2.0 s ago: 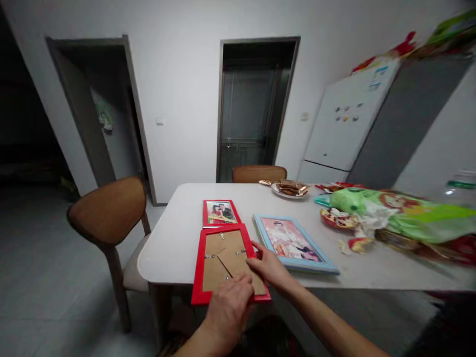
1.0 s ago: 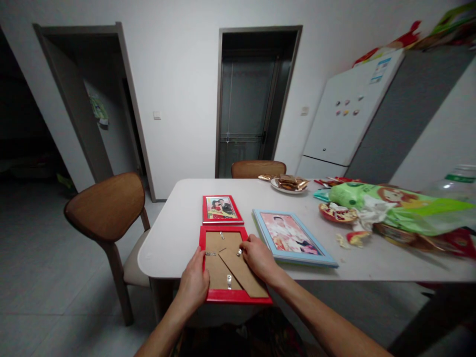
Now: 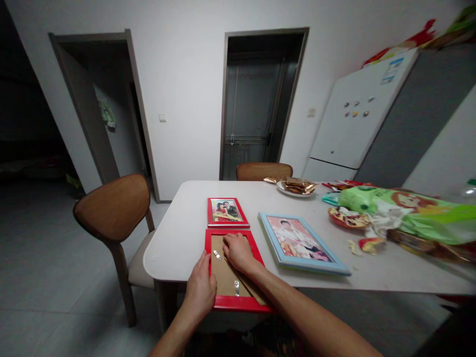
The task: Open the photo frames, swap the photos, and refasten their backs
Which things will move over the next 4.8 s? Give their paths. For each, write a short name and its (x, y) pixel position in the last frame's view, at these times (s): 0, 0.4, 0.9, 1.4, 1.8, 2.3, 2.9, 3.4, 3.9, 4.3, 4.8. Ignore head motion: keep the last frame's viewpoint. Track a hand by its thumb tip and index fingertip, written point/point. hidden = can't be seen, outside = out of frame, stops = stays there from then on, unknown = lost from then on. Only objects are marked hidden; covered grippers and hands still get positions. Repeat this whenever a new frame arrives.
red photo frame: (236, 268) (237, 268) (237, 268) (238, 268) (241, 272) (238, 268) (241, 259) (238, 261) stops
brown cardboard frame backing: (234, 267) (234, 266) (238, 268) (236, 261) (215, 252) (181, 258) stops
purple wedding photo with cream back: hidden hidden hidden hidden hidden (237, 266) (239, 256) (207, 246) (202, 259) (203, 259) (203, 252)
left hand: (211, 276)/(213, 253) (211, 275)/(211, 253) (211, 275)/(210, 255) (217, 268)/(214, 253) (196, 248)/(192, 238) (167, 253)/(165, 245) (246, 285)/(239, 252) (199, 256)/(195, 235) (179, 273)/(176, 256) (179, 273)/(179, 261) (206, 282)/(213, 255)
right hand: (225, 245)/(225, 243) (235, 272)/(223, 266) (235, 284)/(229, 273) (241, 267)/(232, 251) (229, 253)/(226, 239) (258, 262)/(253, 249) (258, 248)/(260, 227) (260, 252)/(255, 235) (256, 256)/(254, 251) (252, 256)/(249, 244) (218, 247)/(218, 226)

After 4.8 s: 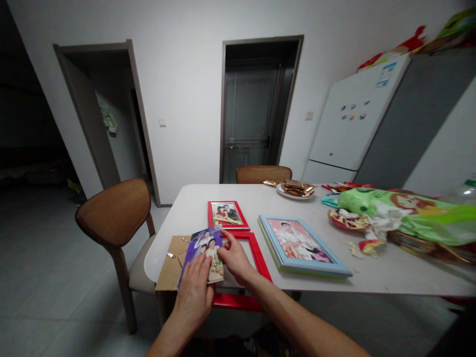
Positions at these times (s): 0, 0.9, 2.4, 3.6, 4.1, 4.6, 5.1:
brown cardboard frame backing: (173, 263) (173, 263) (173, 263) (177, 264) (178, 256) (225, 272) (225, 272)
purple wedding photo with cream back: (203, 256) (245, 263) (233, 260) (230, 262) (235, 262) hidden hidden
left hand: (207, 286)/(213, 259) (228, 288)/(228, 267) (231, 310)/(240, 286) (175, 296)/(177, 269) (182, 282)/(182, 259) (225, 289)/(229, 281) (233, 309)/(230, 292)
right hand: (218, 251)/(218, 230) (256, 251)/(248, 239) (244, 247)/(246, 243) (225, 253)/(224, 246) (205, 276)/(199, 256) (253, 280)/(243, 267) (249, 262)/(242, 253)

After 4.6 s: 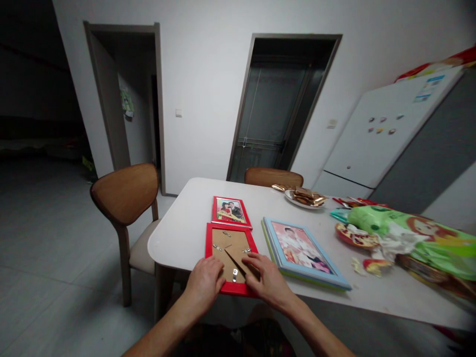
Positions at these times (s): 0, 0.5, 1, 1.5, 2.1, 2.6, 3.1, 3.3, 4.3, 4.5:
red photo frame: (232, 258) (232, 258) (232, 260) (231, 257) (233, 263) (234, 263) (234, 263) (234, 263) (309, 234) (312, 245)
purple wedding photo with cream back: hidden hidden hidden hidden hidden hidden hidden hidden (309, 233) (312, 244)
light blue photo frame stacked on a green one: (302, 252) (302, 252) (302, 252) (302, 252) (302, 252) (302, 252) (302, 252) (302, 252) (302, 252) (314, 271)
left hand: (222, 278)/(227, 271) (227, 297)/(226, 281) (228, 297)/(227, 272) (227, 295)/(226, 275) (225, 299)/(226, 271) (225, 301)/(225, 271) (224, 303)/(225, 275) (230, 307)/(233, 282) (290, 246)/(280, 233) (292, 260)/(286, 247)
right hand: (251, 275)/(242, 261) (248, 257)/(243, 249) (249, 258)/(246, 258) (232, 291)/(227, 284) (222, 254)/(216, 251) (229, 240)/(226, 237) (230, 231)/(232, 234) (234, 227)/(235, 233) (327, 238)/(322, 231) (330, 244)/(324, 239)

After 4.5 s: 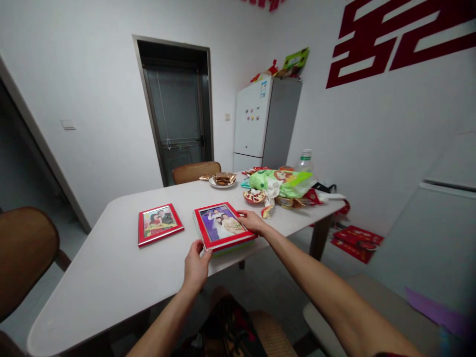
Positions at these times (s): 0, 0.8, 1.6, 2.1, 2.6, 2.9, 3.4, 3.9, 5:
red photo frame: (223, 225) (210, 210) (209, 215) stops
purple wedding photo with cream back: (223, 224) (210, 210) (209, 214) stops
red photo frame: (159, 223) (159, 223) (159, 266) (139, 258) (161, 269) (165, 271) (166, 273) (167, 273) (170, 272)
brown cardboard frame backing: hidden hidden hidden (126, 267) (145, 272) (149, 274) (148, 275) (149, 276) (154, 276)
photo of couple in red dress and dark suit with white back: (159, 221) (159, 221) (160, 262) hidden hidden hidden hidden hidden hidden
light blue photo frame stacked on a green one: (229, 246) (212, 227) (208, 234) stops
left hand: (211, 248)/(206, 238) (196, 231)/(187, 215) (171, 304)/(177, 283) (120, 272)/(109, 255) (133, 309)/(122, 291) (141, 315)/(129, 295) (148, 317)/(144, 290) (150, 321)/(148, 308) (150, 323)/(146, 309)
right hand: (234, 217)/(231, 215) (230, 211)/(231, 206) (191, 260)/(184, 251) (154, 270)/(153, 253) (167, 281)/(159, 270) (170, 283)/(163, 276) (168, 290)/(158, 284) (147, 278)/(146, 276) (177, 260)/(173, 254)

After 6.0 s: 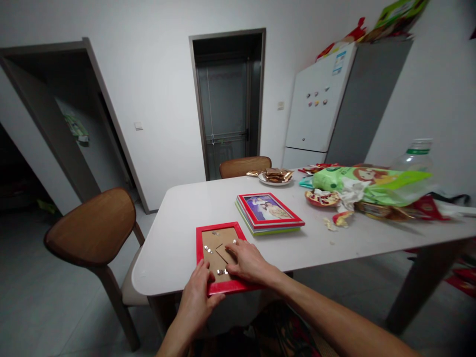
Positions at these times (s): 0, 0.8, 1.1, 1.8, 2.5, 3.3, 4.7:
brown cardboard frame backing: (225, 255) (175, 258) (173, 262) (163, 264) stops
photo of couple in red dress and dark suit with white back: hidden (226, 253) (226, 254) (222, 243) (195, 258) (191, 247) (230, 252)
left hand: (219, 295)/(216, 282) (162, 265)/(156, 255) (157, 267)/(152, 256) (233, 264)/(240, 249) (177, 276)/(174, 264) (190, 276)/(196, 252) (219, 285)/(225, 274)
right hand: (229, 263)/(228, 251) (241, 249)/(241, 237) (248, 249)/(246, 240) unknown

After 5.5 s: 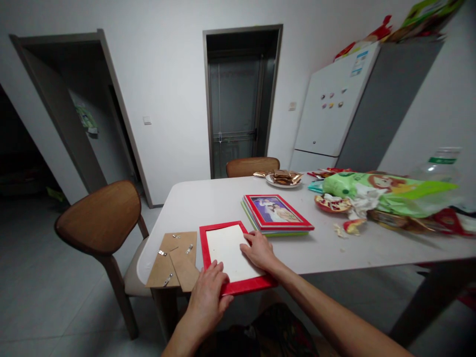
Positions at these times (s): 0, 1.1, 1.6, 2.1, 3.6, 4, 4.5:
brown cardboard frame backing: (175, 260) (175, 260) (174, 259) (195, 249) (228, 251) (230, 251) (225, 258)
left hand: (228, 296)/(231, 283) (225, 295)/(228, 287) (160, 288)/(158, 268) (198, 278)/(196, 261) (227, 289)/(225, 265) (224, 287)/(223, 262) (222, 292)/(221, 263)
right hand: (244, 244)/(243, 238) (244, 244)/(239, 240) (185, 276)/(188, 261) (225, 265)/(214, 250) (244, 249)/(238, 249) (235, 278)/(230, 280) (239, 295)/(227, 282)

